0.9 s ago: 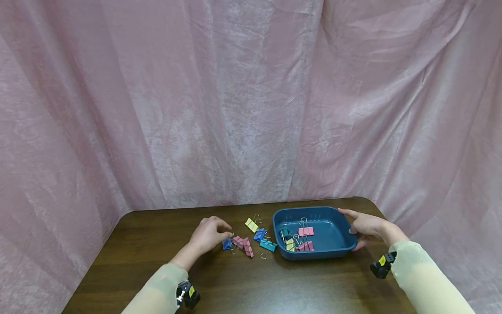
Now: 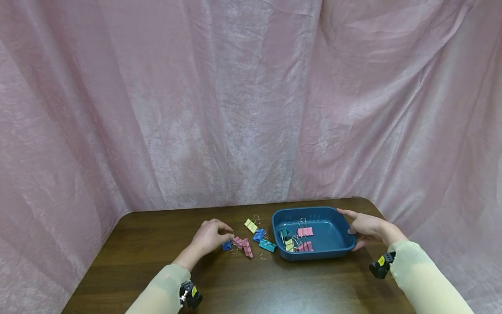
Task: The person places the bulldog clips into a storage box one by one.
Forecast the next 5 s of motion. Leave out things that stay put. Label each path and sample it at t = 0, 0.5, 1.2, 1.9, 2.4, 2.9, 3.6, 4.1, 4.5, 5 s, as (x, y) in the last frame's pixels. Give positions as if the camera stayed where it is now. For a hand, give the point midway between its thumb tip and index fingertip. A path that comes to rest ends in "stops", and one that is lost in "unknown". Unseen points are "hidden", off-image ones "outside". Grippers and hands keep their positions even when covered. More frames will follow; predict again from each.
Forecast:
blue bulldog clip: (227, 245) (226, 246) (224, 248) (222, 246) (220, 243) (221, 238) (224, 234) (227, 232) (232, 230) (239, 228)
left hand: (231, 233) (231, 234) (228, 235) (222, 233) (219, 230) (220, 226) (222, 222) (226, 221) (230, 219) (238, 217)

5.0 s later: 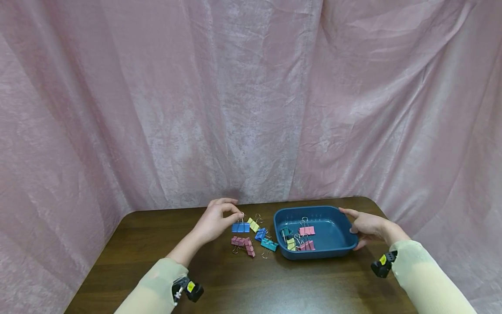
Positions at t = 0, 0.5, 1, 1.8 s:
blue bulldog clip: (241, 228) (248, 226) (256, 225) hidden
left hand: (240, 217) (247, 215) (255, 214) unknown

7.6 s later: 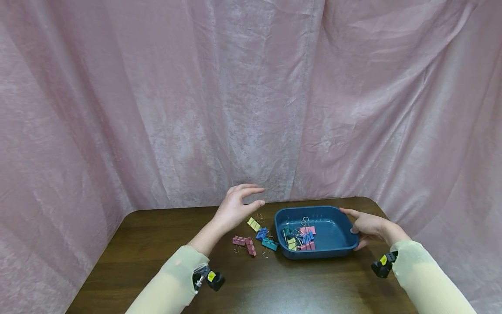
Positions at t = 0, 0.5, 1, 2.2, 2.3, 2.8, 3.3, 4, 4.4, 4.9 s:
left hand: (262, 196) (251, 198) (242, 202) (230, 216) (230, 218) (232, 227) (237, 235) (233, 240) stops

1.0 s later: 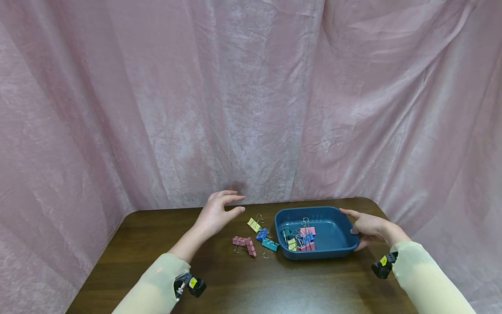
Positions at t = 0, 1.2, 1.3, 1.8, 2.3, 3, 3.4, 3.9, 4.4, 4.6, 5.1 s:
left hand: (242, 202) (230, 217) (230, 218) (232, 227) (237, 235) (233, 240) stops

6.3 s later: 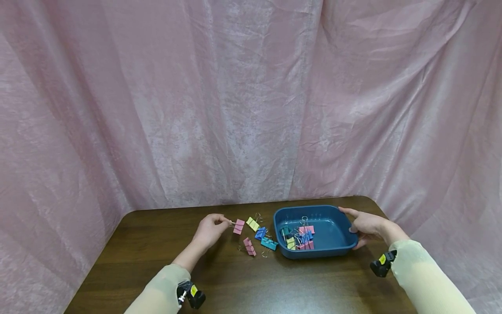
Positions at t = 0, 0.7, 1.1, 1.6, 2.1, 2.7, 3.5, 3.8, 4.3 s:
pink bulldog clip: (238, 227) (242, 219) (245, 216) (251, 214) (255, 213) (261, 212) (274, 213) (280, 212) hidden
left hand: (228, 223) (230, 215) (233, 212) (239, 209) (243, 209) (249, 208) (262, 207) (268, 206) unknown

